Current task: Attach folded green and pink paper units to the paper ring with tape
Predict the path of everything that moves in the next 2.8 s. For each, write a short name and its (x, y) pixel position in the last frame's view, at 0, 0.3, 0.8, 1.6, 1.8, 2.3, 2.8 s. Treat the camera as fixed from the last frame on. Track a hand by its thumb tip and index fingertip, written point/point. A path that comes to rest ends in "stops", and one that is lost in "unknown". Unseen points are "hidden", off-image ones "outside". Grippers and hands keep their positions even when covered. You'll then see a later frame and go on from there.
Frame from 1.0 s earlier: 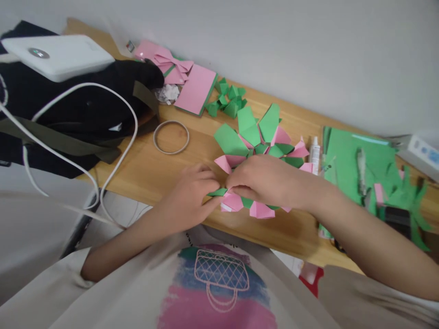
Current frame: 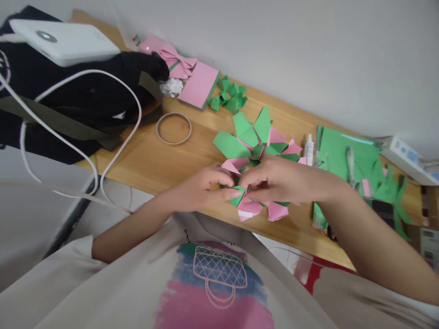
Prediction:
pink and green paper ring: (257, 165) (259, 167) (262, 171) (266, 161) (268, 162) (269, 164) (264, 165)
folded green paper unit: (237, 196) (236, 195) (233, 198) (246, 191) (249, 191) (250, 192) (238, 192)
left hand: (242, 193)/(229, 202) (238, 193)/(235, 197) (236, 195)/(230, 199) (250, 189)/(240, 195) (255, 187)/(247, 195) (254, 190)/(245, 196) (242, 189)/(231, 196)
right hand: (244, 197)/(249, 207) (244, 197)/(250, 208) (241, 199)/(260, 202) (251, 200)/(259, 205) (258, 201)/(258, 200) (261, 199)/(262, 204) (242, 198)/(267, 200)

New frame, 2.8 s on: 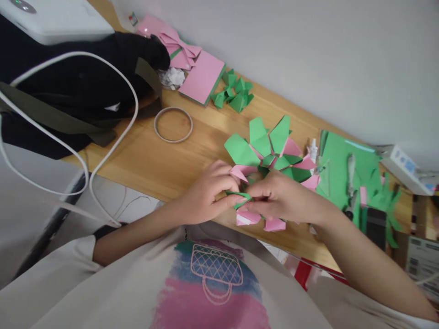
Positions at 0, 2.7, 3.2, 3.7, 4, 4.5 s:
pink and green paper ring: (270, 173) (284, 189) (298, 191) (294, 196) (293, 193) (292, 193)
folded green paper unit: (241, 199) (301, 226) (320, 241) (297, 237) (308, 227) (310, 231)
left hand: (245, 197)/(234, 203) (291, 219)/(280, 214) (298, 225)/(298, 230) (300, 234)/(295, 235) (309, 233)/(305, 226) (312, 223)/(313, 232)
right hand: (245, 205)/(271, 210) (313, 227)/(296, 231) (335, 238)/(319, 233) (320, 242)/(293, 229) (321, 232)/(297, 222) (326, 230)/(301, 235)

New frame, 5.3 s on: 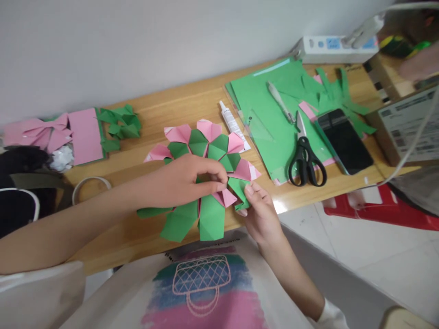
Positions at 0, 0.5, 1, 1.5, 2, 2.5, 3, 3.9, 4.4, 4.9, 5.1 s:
pink and green paper ring: (199, 180) (193, 177) stops
folded green paper unit: (240, 192) (233, 185) (232, 185) (233, 186) (233, 185) stops
left hand: (223, 184)/(223, 192) (213, 180)/(215, 189) (213, 179)/(216, 187) (212, 180)/(215, 189) (211, 181)/(215, 189) (212, 181)/(215, 188) (214, 179)/(216, 187) stops
right hand: (245, 184)/(239, 189) (236, 179)/(237, 188) (235, 177)/(236, 185) (235, 178)/(237, 187) (237, 179)/(237, 187) (236, 180)/(244, 197) (232, 181)/(242, 195) (227, 184)/(236, 192) (229, 183)/(233, 188) (232, 182)/(233, 184) (232, 181)/(234, 185)

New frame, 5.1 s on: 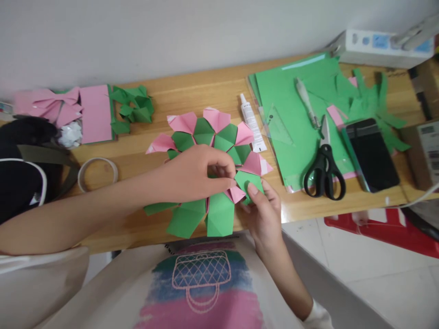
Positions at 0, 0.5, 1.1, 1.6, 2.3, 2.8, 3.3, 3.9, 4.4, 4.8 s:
left hand: (230, 181)/(229, 188) (232, 182)/(230, 189) (233, 180)/(230, 187) (232, 187)/(231, 189) (232, 191)/(231, 188) (236, 194)/(226, 184) stops
right hand: (247, 184)/(247, 188) (247, 184)/(246, 185) (245, 185)/(243, 194) (245, 185)/(242, 192) (244, 185)/(240, 195) (243, 186)/(240, 195) (243, 187)/(239, 196) (252, 180)/(247, 200) (252, 178)/(251, 200) (251, 179)/(257, 203)

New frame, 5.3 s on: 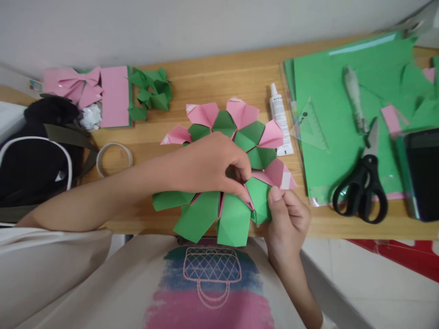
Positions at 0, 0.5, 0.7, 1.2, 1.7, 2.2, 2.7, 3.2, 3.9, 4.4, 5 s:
pink and green paper ring: (223, 169) (223, 170) (224, 169) (224, 168) (222, 168) (222, 169) (224, 170) (224, 169) (224, 171) (215, 172) (179, 174)
folded green paper unit: (259, 198) (258, 198) (257, 199) (258, 198) (257, 200) (266, 202) (261, 200) (261, 200) (261, 200) (257, 196) (223, 189)
left hand: (251, 199)/(243, 190) (250, 196)/(240, 190) (249, 197)/(238, 192) (249, 186)/(236, 186) (246, 183)/(225, 192) (242, 181)/(225, 197) (237, 182)/(234, 182) (247, 188)/(243, 193) (245, 184)/(241, 193) (219, 150)/(184, 175) (115, 189)/(126, 177)
right hand: (271, 189)/(270, 217) (267, 191)/(272, 219) (265, 192)/(268, 217) (265, 190)/(268, 215) (261, 190)/(266, 218) (249, 197)/(255, 209) (250, 197)/(250, 201) (248, 196)/(248, 195) (252, 189)/(251, 194) (244, 193)/(242, 193) (247, 213)/(251, 201)

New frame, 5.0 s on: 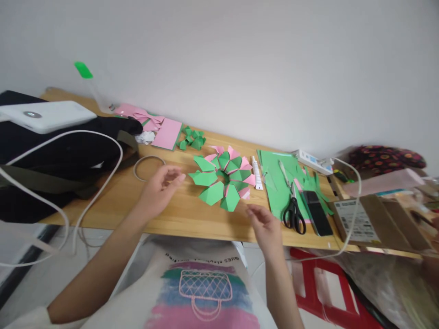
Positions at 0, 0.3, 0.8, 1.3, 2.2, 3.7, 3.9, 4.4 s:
pink and green paper ring: (222, 176) (224, 176) (226, 173) (225, 162) (234, 148) stops
folded green paper unit: (231, 197) (231, 197) (212, 187) (206, 171) (224, 156) stops
folded green paper unit: hidden hidden hidden hidden (225, 177) (224, 190) (224, 190) (225, 186)
left hand: (185, 176)/(182, 174) (206, 184)/(203, 178) (194, 150)/(198, 152) (165, 168)/(164, 171) (217, 177)/(211, 183) (220, 185)/(221, 184) (219, 183)/(219, 184) (223, 191)/(220, 189)
right hand: (248, 209)/(246, 208) (261, 190)/(255, 177) (236, 189)/(233, 193) (225, 181)/(225, 184) (235, 173)/(226, 164) (230, 180)/(223, 184) (234, 185)/(228, 181) (231, 185)/(232, 185)

